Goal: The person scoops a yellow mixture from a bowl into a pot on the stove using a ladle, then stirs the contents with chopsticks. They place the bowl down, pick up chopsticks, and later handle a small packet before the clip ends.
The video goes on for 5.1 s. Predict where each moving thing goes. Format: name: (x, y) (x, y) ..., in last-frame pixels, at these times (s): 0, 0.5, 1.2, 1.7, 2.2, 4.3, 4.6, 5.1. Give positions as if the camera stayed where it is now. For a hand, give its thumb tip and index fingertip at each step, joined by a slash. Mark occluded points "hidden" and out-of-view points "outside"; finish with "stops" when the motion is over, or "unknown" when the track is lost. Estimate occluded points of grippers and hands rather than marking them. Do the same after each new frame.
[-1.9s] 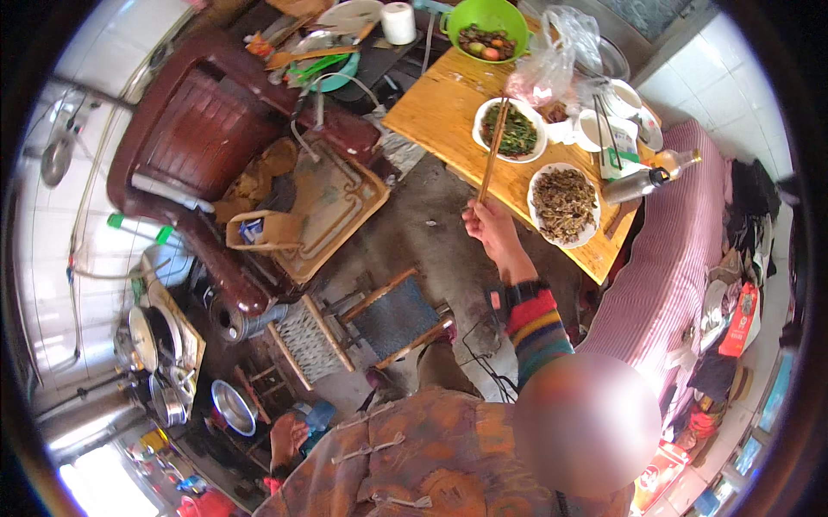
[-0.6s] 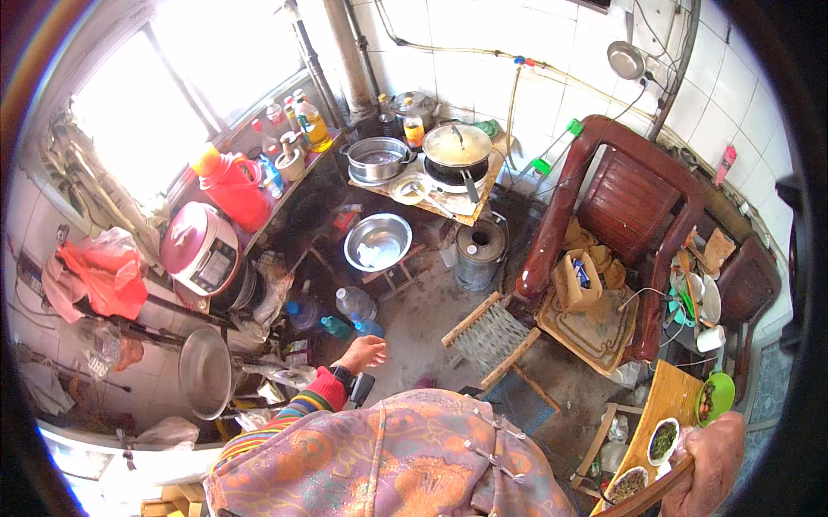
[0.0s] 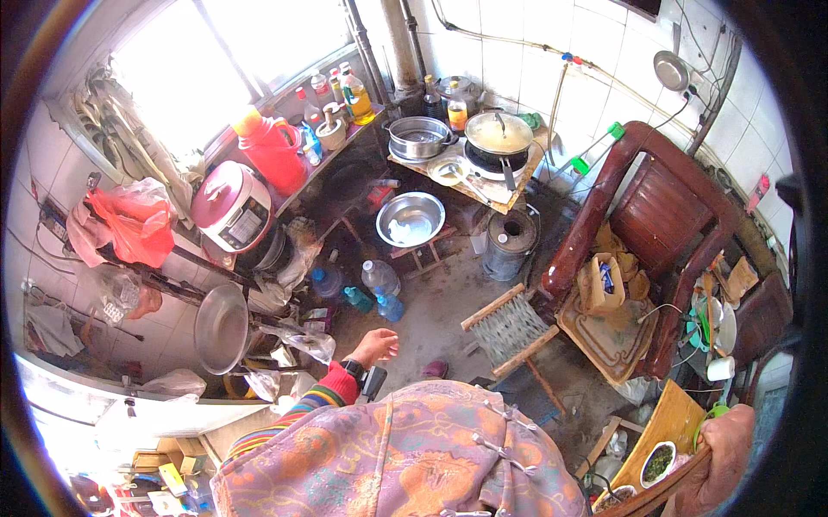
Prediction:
pair of wooden chopsticks: (657, 490) (633, 295) (557, 310) (492, 497) (538, 385) (575, 264) (567, 263) (555, 269)
left hand: (396, 338)/(397, 337) (387, 333)/(388, 331) (523, 387)/(577, 326) (483, 488)/(556, 472) (541, 409)/(574, 398) (562, 274)/(573, 273) (556, 268)/(568, 271) (563, 277)/(574, 277)
right hand: (696, 457)/(708, 425) (677, 370)/(680, 356) (622, 386)/(627, 378) (585, 449)/(598, 439) (599, 416)/(590, 403) (612, 335)/(601, 333) (600, 341)/(584, 341) (588, 348)/(568, 351)

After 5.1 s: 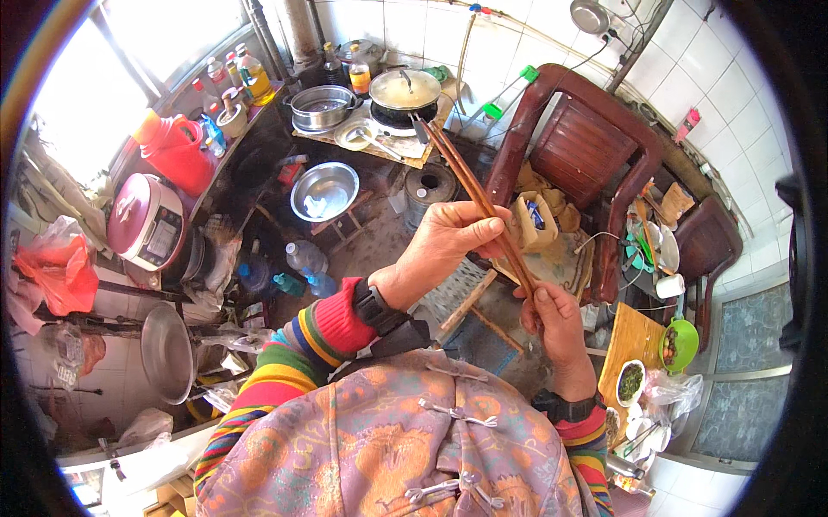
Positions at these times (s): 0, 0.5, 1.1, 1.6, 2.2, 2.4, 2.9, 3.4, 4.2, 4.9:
pair of wooden chopsticks: (486, 213) (452, 229) (489, 166) (520, 110) (490, 88) (489, 93) (495, 102) (463, 89) (422, 87) (407, 84)
glass pan lid with black handle: (405, 88) (405, 88) (405, 88) (405, 88) (405, 88) (405, 88) (405, 86) (359, 55) (303, 91) (307, 90)
left hand: (497, 221)/(508, 218) (439, 217)/(455, 218) (231, 208)/(247, 200) (243, 139)/(252, 144) (379, 79)/(385, 84) (393, 84)/(398, 86) (402, 75)/(408, 78) (331, 44)/(348, 50) (272, 83)/(286, 92) (275, 83)/(291, 92)
right hand: (538, 288)/(517, 295) (493, 281)/(489, 238) (553, 178)/(522, 174) (572, 138)/(546, 129) (517, 85)/(505, 90) (516, 89)/(506, 95) (523, 98)/(513, 104) (480, 84)/(473, 90) (428, 85)/(427, 85) (411, 78)/(408, 82)

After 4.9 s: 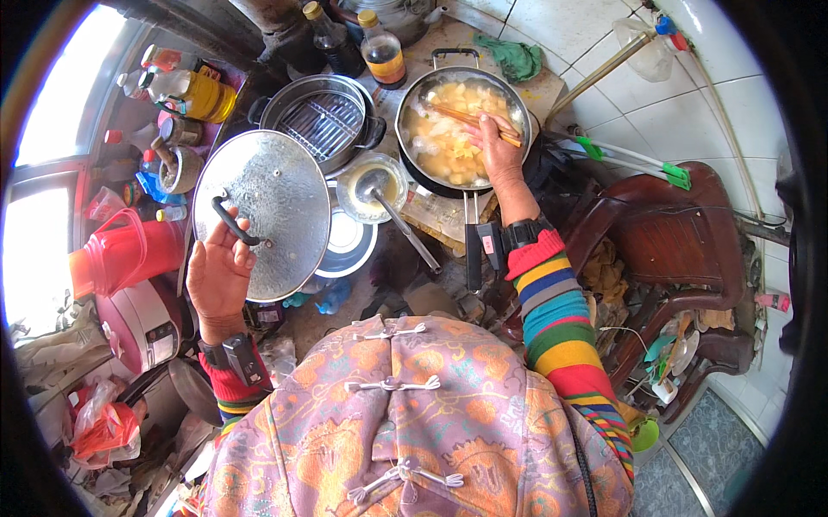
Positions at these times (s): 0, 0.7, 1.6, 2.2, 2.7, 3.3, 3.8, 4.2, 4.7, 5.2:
pair of wooden chopsticks: (474, 123) (541, 144) (468, 144) (503, 140) (522, 133) (544, 176) (602, 240) (607, 264) (599, 261) (597, 264)
glass pan lid with black handle: (261, 215) (264, 214) (264, 208) (274, 195) (306, 175) (353, 147) (441, 126) (465, 128) stops
left hand: (195, 243)/(234, 209) (195, 241)/(236, 209) (199, 231)/(238, 202) (205, 220)/(248, 189) (239, 186)/(283, 162) (305, 132)/(343, 127) (426, 106)/(443, 113) (465, 109)/(474, 116) (470, 107)/(477, 115) (472, 109)/(477, 117)
right hand: (483, 115)/(476, 112) (549, 138)/(544, 136) (488, 142)/(479, 140) (514, 142)/(511, 136) (531, 127)/(526, 124) (560, 176)/(547, 171) (618, 255)/(606, 244) (621, 282)/(613, 272) (617, 279)/(607, 268) (616, 283)/(606, 271)

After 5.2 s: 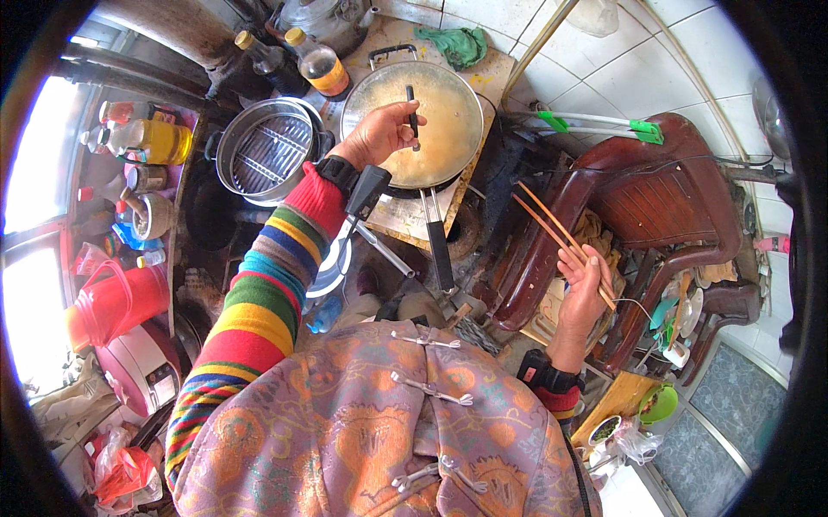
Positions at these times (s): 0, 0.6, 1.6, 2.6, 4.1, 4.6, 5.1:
pair of wooden chopsticks: (567, 242) (409, 199) (288, 172) stops
small blue and white snack packet: hidden hidden hidden hidden hidden (561, 272) (522, 326)
left hand: (413, 104)/(421, 112) (270, 223)/(276, 228) (222, 341)/(227, 341) (329, 311)/(332, 316) (343, 309)/(348, 309) (339, 318)/(343, 315) (383, 334)/(389, 319)
right hand: (597, 258)/(584, 246) (454, 220)/(448, 199) (316, 184)/(301, 156) (464, 411)/(463, 411) (567, 312)/(566, 310) (559, 275)/(565, 277) (524, 326)/(526, 324)

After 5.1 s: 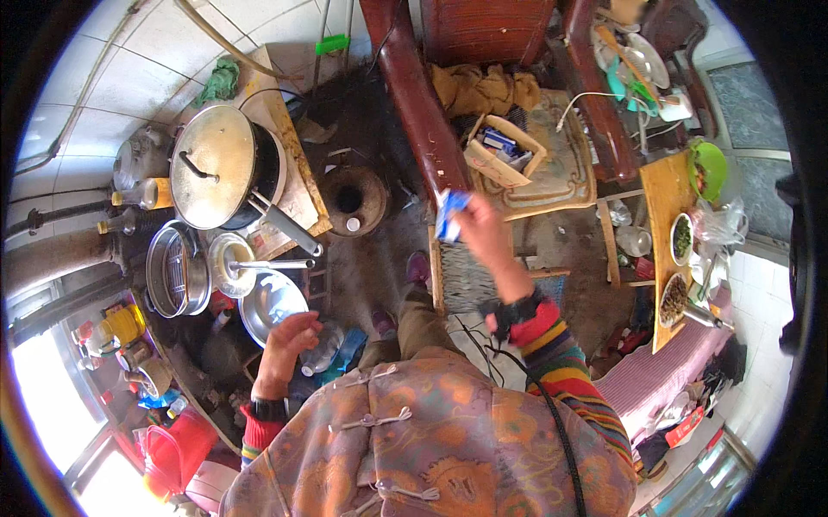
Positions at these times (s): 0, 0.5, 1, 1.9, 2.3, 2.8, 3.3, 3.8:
small blue and white snack packet: (450, 216) (314, 378) (290, 403) (271, 404) (265, 402) (257, 388) (258, 392) (267, 375)
golden biscuits: hidden hidden hidden hidden hidden (254, 385) (260, 390) (274, 375)
left hand: (311, 333)/(314, 316) (299, 362)/(300, 357) (277, 389)/(284, 380) (269, 411)/(280, 387) (250, 395)/(265, 389) (230, 362)/(242, 360) (233, 375)/(244, 373) (252, 375)/(266, 368)
right hand: (451, 215)/(454, 211) (312, 366)/(317, 357) (283, 401)/(290, 403) (274, 406)/(275, 402) (272, 403)/(278, 405) (285, 406)/(291, 410) (269, 400)/(268, 386) (275, 380)/(280, 370)

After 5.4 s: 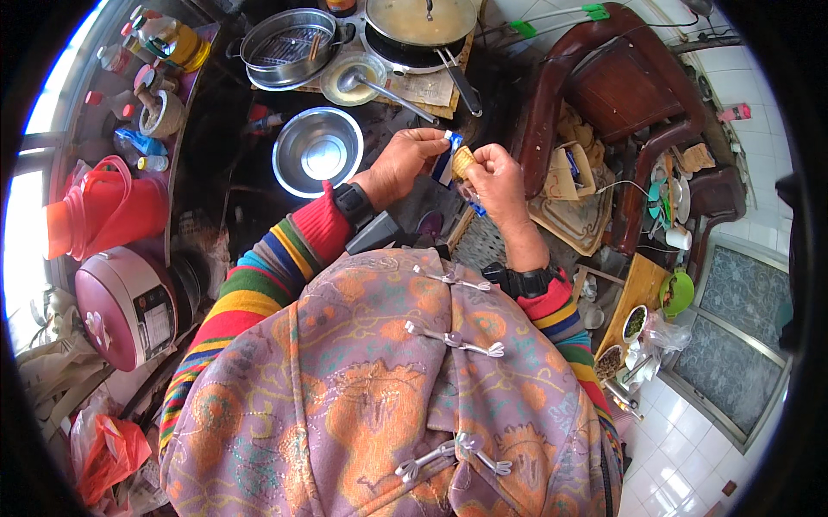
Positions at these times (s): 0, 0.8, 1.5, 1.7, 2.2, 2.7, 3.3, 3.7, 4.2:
small blue and white snack packet: (446, 158) (440, 156) (430, 159) (428, 160) (426, 162) (423, 163) (432, 156) (410, 164) (323, 230)
golden biscuits: (463, 163) (493, 176) (461, 177) (457, 181) (450, 184) (460, 180) (472, 175) (497, 159) (440, 462)
left hand: (448, 139)/(457, 146) (432, 135)/(444, 140) (431, 141)/(440, 147) (432, 143)/(440, 150) (429, 144)/(438, 151) (421, 144)/(434, 150) (430, 171)/(442, 165) (400, 178)/(408, 171) (321, 234)/(322, 233)
right hand: (466, 164)/(469, 162) (498, 141)/(488, 152) (441, 174)/(444, 167) (440, 176)/(442, 169) (434, 180)/(436, 171) (435, 179)/(440, 172) (452, 167)/(455, 167) (511, 161)/(508, 159) (487, 464)/(461, 463)

